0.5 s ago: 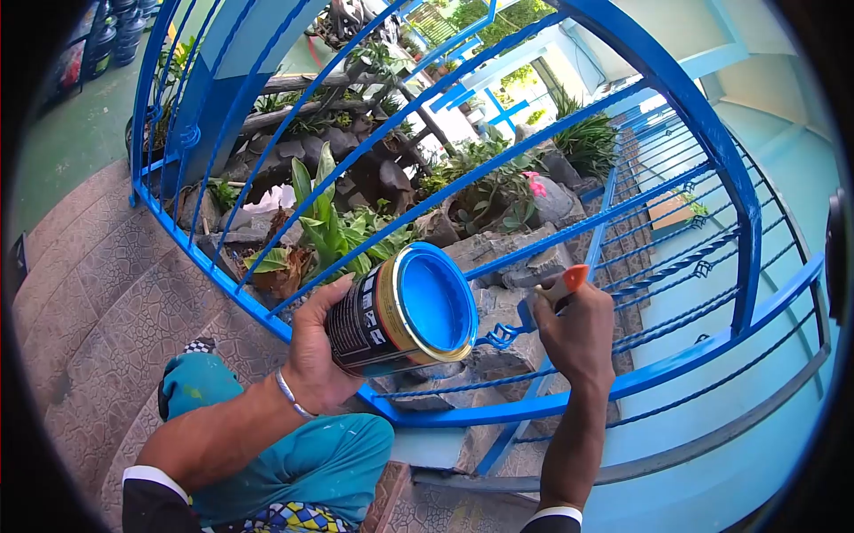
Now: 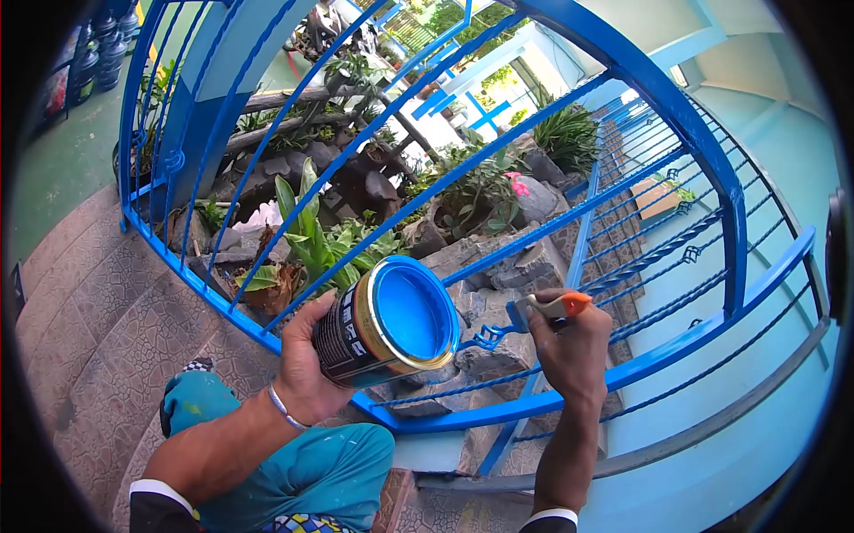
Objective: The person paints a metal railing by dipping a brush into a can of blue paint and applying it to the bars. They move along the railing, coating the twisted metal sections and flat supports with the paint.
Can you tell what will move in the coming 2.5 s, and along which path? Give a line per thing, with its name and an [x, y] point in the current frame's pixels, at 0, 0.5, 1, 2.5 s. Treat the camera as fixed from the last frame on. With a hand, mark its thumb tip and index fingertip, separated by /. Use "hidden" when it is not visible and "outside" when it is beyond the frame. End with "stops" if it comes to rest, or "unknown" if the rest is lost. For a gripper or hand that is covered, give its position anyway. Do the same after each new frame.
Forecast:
paintbrush with orange-tipped handle: [544, 308] [594, 325] [537, 356] [592, 349]
left hand: [329, 291]/[371, 291] [330, 290]/[380, 291] [322, 292]/[380, 298] [326, 295]/[392, 305]
right hand: [541, 308]/[550, 296] [583, 324]/[596, 315] [529, 355]/[541, 348] [584, 335]/[603, 335]

